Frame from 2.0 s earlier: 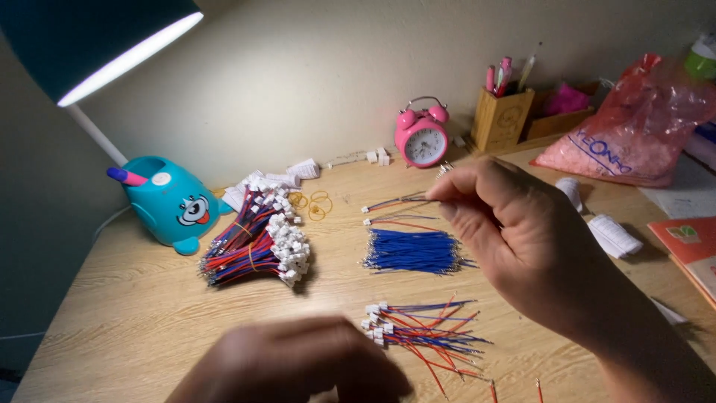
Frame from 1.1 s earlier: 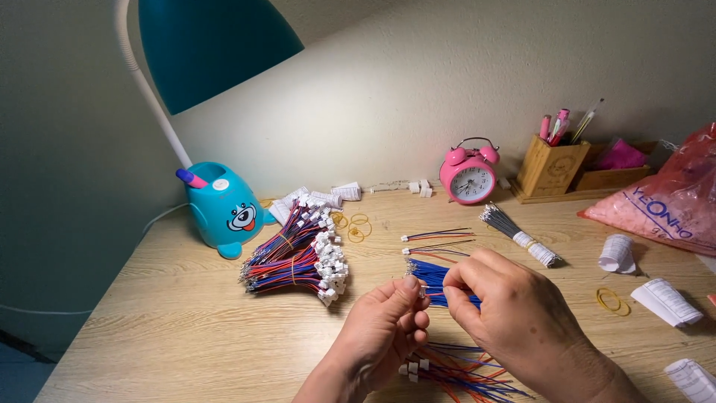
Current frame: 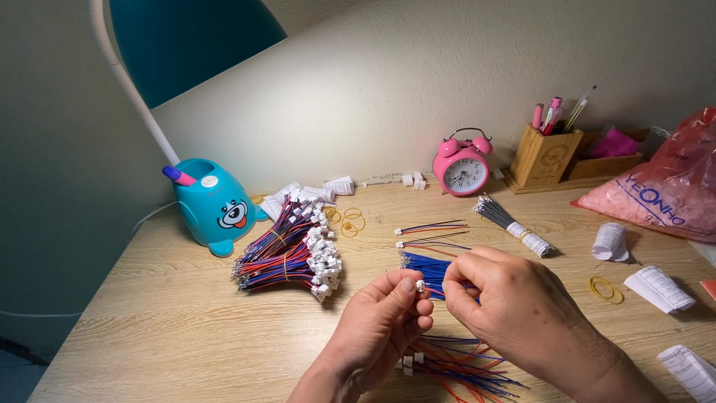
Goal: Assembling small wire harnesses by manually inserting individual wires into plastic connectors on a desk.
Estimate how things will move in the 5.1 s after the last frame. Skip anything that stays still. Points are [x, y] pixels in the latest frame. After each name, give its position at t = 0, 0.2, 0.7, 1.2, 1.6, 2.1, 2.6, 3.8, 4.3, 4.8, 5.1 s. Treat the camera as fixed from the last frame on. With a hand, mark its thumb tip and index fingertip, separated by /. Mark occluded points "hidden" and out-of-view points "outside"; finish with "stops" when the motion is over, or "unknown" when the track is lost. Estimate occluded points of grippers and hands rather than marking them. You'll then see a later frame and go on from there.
single blue wire: [441, 285] [440, 286] [441, 286] [436, 289] [431, 287] [426, 286] [455, 333] hidden hidden hidden hidden
white connector with red wire: [422, 287] [423, 287] [423, 287] [426, 289] [424, 288] [417, 283] [413, 329] hidden hidden hidden hidden
single blue wire: hidden hidden hidden hidden hidden hidden hidden hidden [465, 230] [489, 230] [445, 275]
white connector with red wire: hidden hidden hidden hidden hidden hidden hidden hidden hidden [414, 361] [426, 279]
left hand: [414, 283]/[421, 279] [416, 283]/[421, 280] [417, 283]/[421, 280] [420, 288]/[425, 284] [417, 285]/[421, 282] [410, 280]/[413, 275] [417, 310]/[418, 314] outside outside [398, 362]/[408, 361] [425, 280]/[429, 277]
right hand: [449, 282]/[458, 295] [449, 285]/[459, 297] [449, 287]/[456, 297] [439, 292]/[445, 298] [430, 290]/[437, 305] [433, 287]/[439, 305] [446, 284]/[443, 288] [427, 294]/[434, 292] [472, 236]/[480, 237] [498, 245]/[497, 244] [452, 277]/[455, 284]

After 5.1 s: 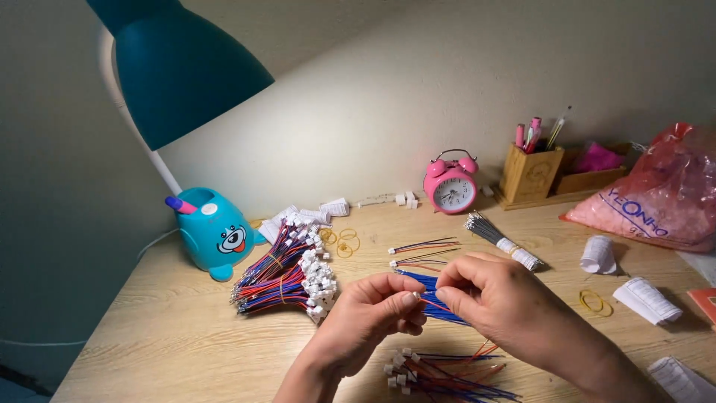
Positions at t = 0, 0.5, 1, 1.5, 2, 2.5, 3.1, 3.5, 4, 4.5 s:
single blue wire: [434, 291] [423, 296] [424, 299] [423, 299] [422, 298] [421, 300] [419, 300] [421, 295] [422, 297] hidden
white connector with red wire: [416, 296] [412, 297] [414, 300] [414, 299] [414, 297] [414, 299] [415, 299] [412, 296] [413, 297] [410, 354]
left hand: [415, 297]/[419, 294] [408, 300]/[416, 289] [411, 302]/[418, 290] [410, 302]/[417, 290] [410, 301]/[414, 291] [409, 298]/[412, 293] [411, 299]/[418, 294] [408, 297]/[415, 289] [410, 297]/[417, 289] [406, 353]/[417, 345]
right hand: [441, 294]/[444, 300] [430, 296]/[436, 303] [433, 300]/[436, 303] [431, 301]/[438, 306] [435, 293]/[439, 304] [433, 298]/[437, 306] [419, 298]/[430, 306] [425, 300]/[430, 300] [423, 298]/[430, 299] [501, 276]/[491, 242]

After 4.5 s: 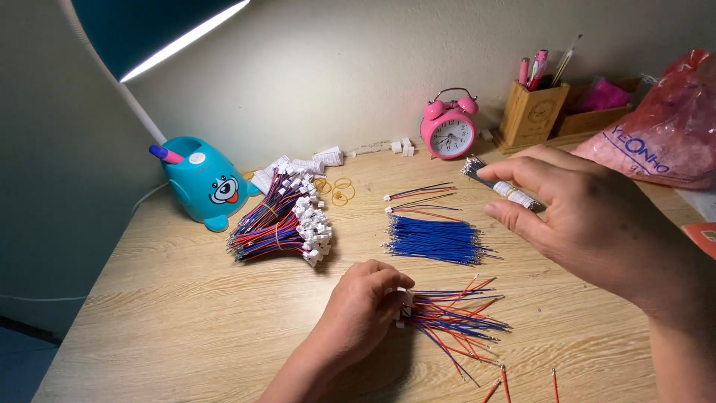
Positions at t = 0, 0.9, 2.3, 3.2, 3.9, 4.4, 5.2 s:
loose bunch of red and blue wire harnesses: [445, 315] [304, 328] [204, 341] stops
bunch of blue wires: [434, 240] [434, 240] [434, 240] [434, 240] [401, 213] [410, 214] [406, 219]
bunch of red wires with white connectors: hidden hidden [407, 387] [430, 327] [430, 327] [430, 327] [454, 326]
left hand: [401, 291]/[411, 284] [286, 331]/[295, 317] outside/[368, 329] [370, 242]/[380, 232] [367, 245]/[376, 239] [385, 248]/[389, 244] [457, 359]/[454, 295]
right hand: [495, 210]/[487, 176] [478, 230]/[469, 199] outside/[408, 355] [431, 256]/[433, 256] [417, 235]/[419, 232] [412, 240]/[421, 215] [411, 239]/[409, 204]

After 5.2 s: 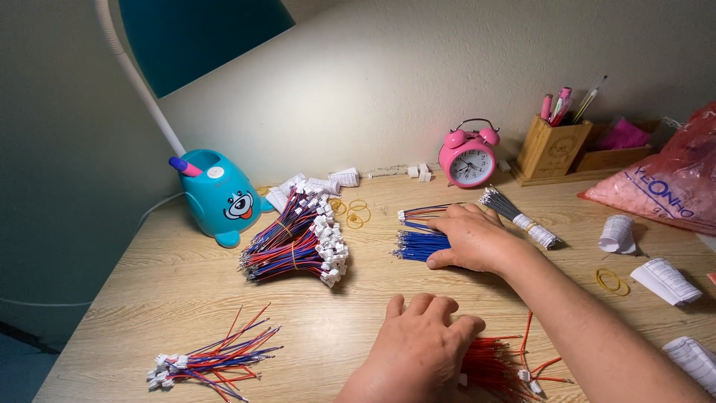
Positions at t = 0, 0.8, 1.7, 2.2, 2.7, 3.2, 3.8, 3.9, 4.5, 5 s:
bunch of blue wires: [428, 245] [428, 247] [493, 248] [499, 347] outside outside outside outside outside hidden
bunch of red wires with white connectors: [479, 363] [469, 349] [433, 322] stops
single blue wire: hidden hidden [442, 258] [444, 257] [431, 254] [414, 246] [488, 164] [487, 181] [498, 188] [461, 206]
left hand: [479, 398]/[475, 328] [461, 365]/[444, 336] [441, 290]/[431, 274] [391, 249]/[397, 247] [396, 248]/[394, 244] [399, 249]/[395, 245] [508, 342]/[482, 325] [507, 341]/[484, 326] [528, 337]/[512, 321] [446, 267]/[449, 261]
right hand: [428, 265]/[426, 228] [443, 256]/[443, 251] [520, 290]/[508, 272] outside [439, 271]/[437, 256] [420, 252]/[415, 247] [491, 171]/[490, 171] [494, 182]/[493, 184] [506, 192]/[505, 192] [467, 213]/[464, 214]

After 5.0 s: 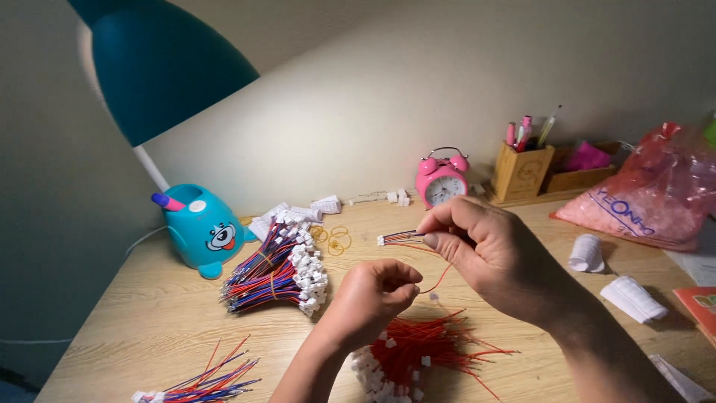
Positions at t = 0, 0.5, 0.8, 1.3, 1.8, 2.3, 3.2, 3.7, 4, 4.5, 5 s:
pair of red, blue and black wire harnesses: [403, 240] [403, 240] [403, 240] [401, 237] [389, 219] [396, 221] stops
single blue wire: [421, 234] [400, 286] [394, 300] [396, 216] [399, 233] [402, 254] [393, 273] [393, 275] [393, 277] [404, 284] [398, 283]
white connector with red wire: [417, 292] [363, 270] [366, 267] [375, 273] [368, 275] [373, 272] [381, 280] stops
left hand: [417, 291]/[421, 285] [373, 274]/[376, 262] [371, 269]/[378, 258] [379, 276]/[386, 268] [380, 277]/[386, 271] [381, 275]/[385, 267] [384, 284]/[386, 276] [383, 285]/[384, 275] [383, 285]/[384, 275] [388, 286]/[387, 277] [384, 281]/[385, 271]
right hand: [427, 240]/[424, 241] [410, 286]/[408, 294] [405, 301]/[405, 307] [399, 237]/[400, 230] [382, 225]/[385, 224] [411, 256]/[411, 259] [402, 279]/[406, 285] [399, 283]/[406, 295] [399, 286]/[405, 294] [399, 288]/[404, 292] [400, 269]/[402, 277]

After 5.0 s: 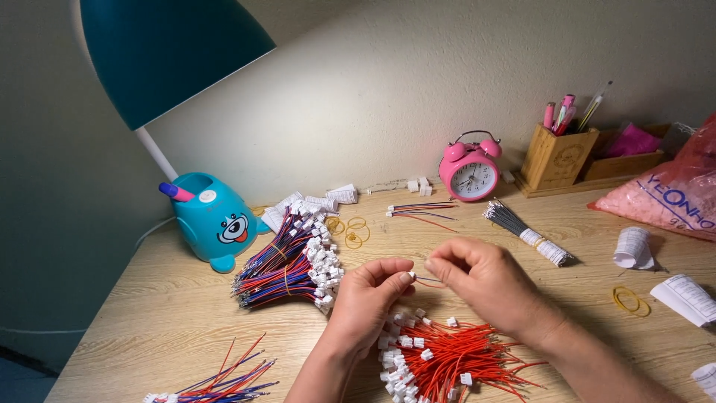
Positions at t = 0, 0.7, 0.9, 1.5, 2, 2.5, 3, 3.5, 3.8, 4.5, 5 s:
single blue wire: [431, 280] [458, 271] [455, 271] hidden hidden hidden hidden hidden hidden hidden hidden
white connector with red wire: [412, 275] [434, 278] [434, 277] hidden hidden hidden hidden hidden hidden hidden hidden
single blue wire: hidden [452, 224] [449, 231] [432, 273] [434, 276] [439, 274] [435, 276] [435, 274] [433, 274] [429, 271] [425, 270]
left hand: [410, 276]/[411, 265] [455, 307]/[451, 296] [463, 317]/[457, 321] [417, 275]/[417, 269] [423, 277]/[424, 271] [421, 278]/[424, 271] [420, 279]/[425, 272] [424, 278]/[427, 271] [425, 276]/[428, 272] [420, 272]/[423, 269] [417, 271]/[420, 266]
right hand: [429, 263]/[431, 271] [459, 234]/[460, 238] [454, 237]/[455, 244] [437, 275]/[433, 278] [440, 277]/[436, 286] [450, 271]/[448, 279] [440, 280]/[444, 289] [438, 275]/[447, 283] [433, 274]/[446, 283] [432, 274]/[439, 278] [427, 274]/[432, 278]

